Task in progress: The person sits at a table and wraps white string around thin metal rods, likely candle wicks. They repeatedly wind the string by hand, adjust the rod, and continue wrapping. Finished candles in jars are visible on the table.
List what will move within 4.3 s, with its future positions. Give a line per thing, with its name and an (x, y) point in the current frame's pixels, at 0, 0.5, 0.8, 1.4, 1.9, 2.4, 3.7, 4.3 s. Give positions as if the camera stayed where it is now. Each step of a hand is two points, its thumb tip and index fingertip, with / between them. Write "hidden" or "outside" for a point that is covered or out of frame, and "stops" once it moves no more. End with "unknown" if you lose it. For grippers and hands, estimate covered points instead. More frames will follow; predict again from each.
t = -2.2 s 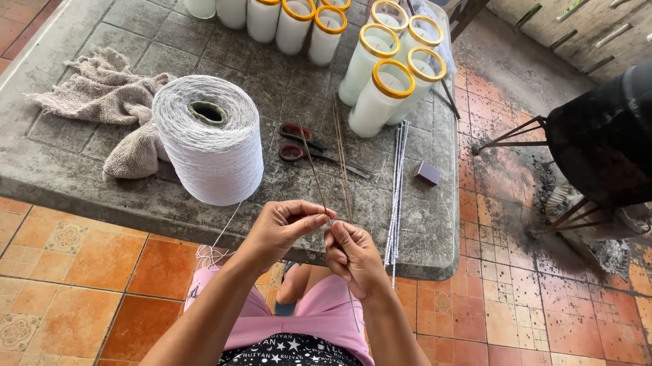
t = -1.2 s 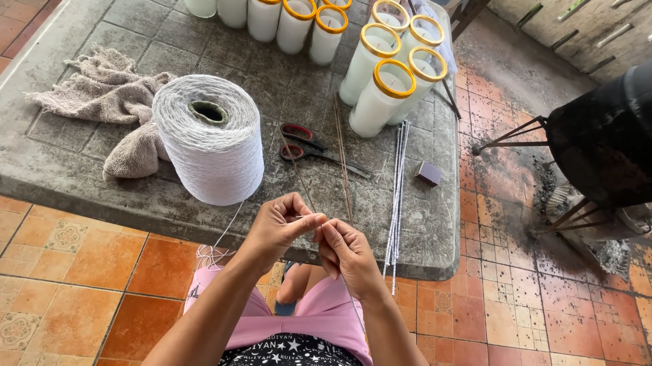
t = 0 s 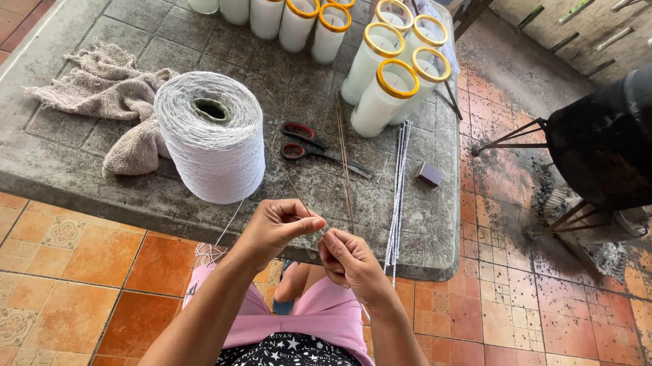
thin metal rod: (322, 232) (322, 234) (325, 228) (325, 230) (330, 226) (330, 227) (332, 231) (330, 245)
left hand: (322, 223)/(312, 229) (326, 226)/(305, 227) (319, 220)/(331, 207) (319, 219)/(331, 212) (315, 217)/(324, 212) (321, 223)/(324, 220) (329, 215)/(333, 214) (330, 219)/(325, 221)
right hand: (327, 236)/(323, 259) (328, 236)/(324, 258) (330, 234)/(329, 255) (330, 235)/(326, 257) (334, 234)/(330, 253) (332, 229)/(330, 237) (328, 223)/(320, 233) (328, 229)/(319, 246)

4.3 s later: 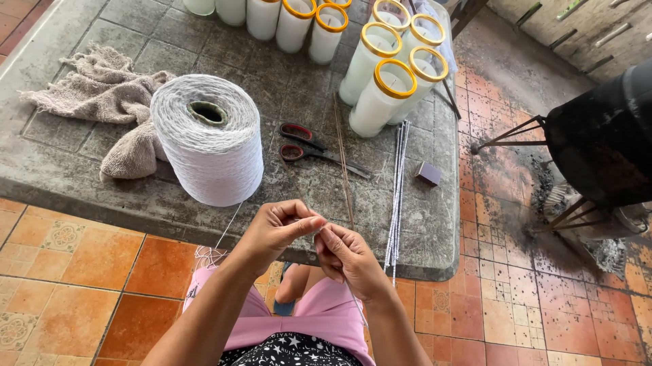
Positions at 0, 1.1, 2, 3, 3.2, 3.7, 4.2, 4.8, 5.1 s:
thin metal rod: (328, 246) (337, 244) (344, 248) (338, 250) (337, 255) (340, 247) (337, 250) (340, 249) (345, 244)
right hand: (326, 230)/(317, 247) (315, 231)/(320, 229) (324, 228)/(318, 229) (332, 231)/(325, 251) (328, 231)/(323, 250) (331, 230)/(325, 247) (328, 230)/(322, 244) (330, 233)/(324, 248) (334, 233)/(329, 253)

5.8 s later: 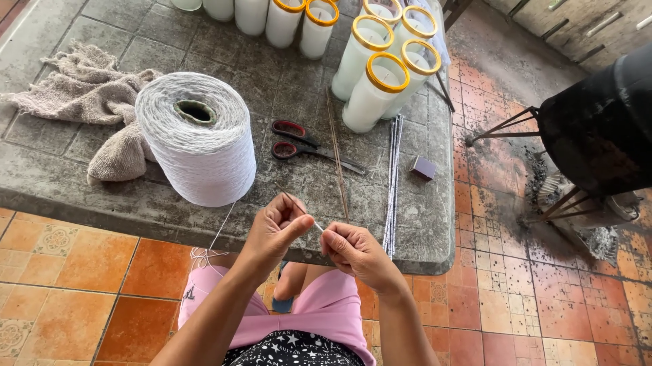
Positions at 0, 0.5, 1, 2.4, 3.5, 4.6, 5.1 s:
thin metal rod: (336, 242) (348, 243) (341, 245) (372, 242) stops
strand of white string: (318, 226) (320, 221) (323, 226) (327, 232) (331, 251) (330, 250) (323, 252)
left hand: (312, 216)/(308, 210) (321, 218)/(323, 217) (318, 218)/(324, 216) (318, 227)/(315, 235) (324, 254)/(317, 258) (320, 262)/(315, 265) (314, 262)/(307, 268)
right hand: (327, 230)/(326, 251) (320, 226)/(321, 227) (318, 226)/(321, 230) (341, 245)/(337, 253) (343, 248)/(338, 254) (334, 238)/(330, 246) (330, 243)/(326, 251)

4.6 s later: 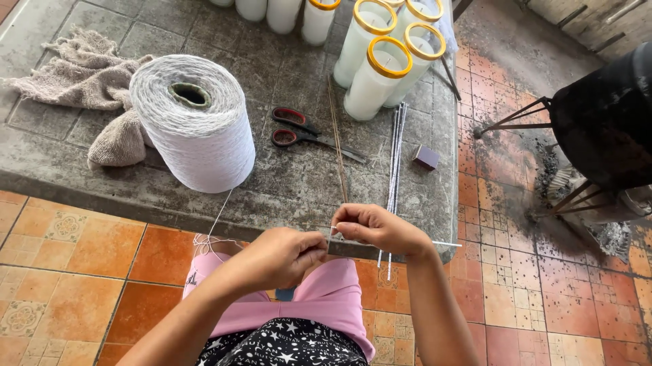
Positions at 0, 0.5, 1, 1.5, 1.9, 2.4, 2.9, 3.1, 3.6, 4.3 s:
strand of white string: (330, 237) (322, 239) (328, 239) (322, 225) (320, 226) (320, 221) (327, 235) (317, 234) (316, 234) (321, 237)
left hand: (319, 249)/(314, 252) (313, 248)/(306, 254) (313, 241)/(315, 241) (313, 223)/(308, 224) (310, 222)/(308, 225) (309, 218)/(308, 220) (317, 247)/(310, 247) (304, 234)/(303, 234) (306, 236)/(302, 237) (310, 242)/(306, 240)
right hand: (334, 225)/(330, 233) (330, 229)/(326, 238) (337, 233)/(329, 240) (334, 238)/(331, 246) (329, 239)/(326, 247) (331, 234)/(327, 244) (330, 227)/(327, 238) (328, 232)/(326, 243) (333, 231)/(326, 236) (326, 232)/(323, 245)

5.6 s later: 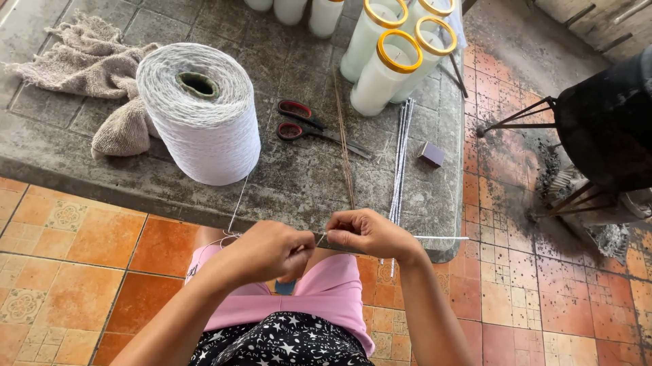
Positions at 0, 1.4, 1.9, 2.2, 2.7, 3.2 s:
thin metal rod: (385, 236) (401, 235) (371, 242) (381, 242) (353, 256) (358, 251)
strand of white string: (321, 239) (314, 229) (309, 209) (306, 204) (313, 208) (315, 206)
left hand: (308, 251)/(310, 249) (316, 222)/(307, 224) (306, 219)/(308, 215) (301, 209)/(303, 209) (305, 215)/(311, 220) (297, 204)/(305, 215)
right hand: (328, 233)/(323, 240) (319, 234)/(322, 241) (312, 211)/(313, 206) (310, 208)/(310, 204) (321, 206)/(317, 203) (315, 198)/(312, 196)

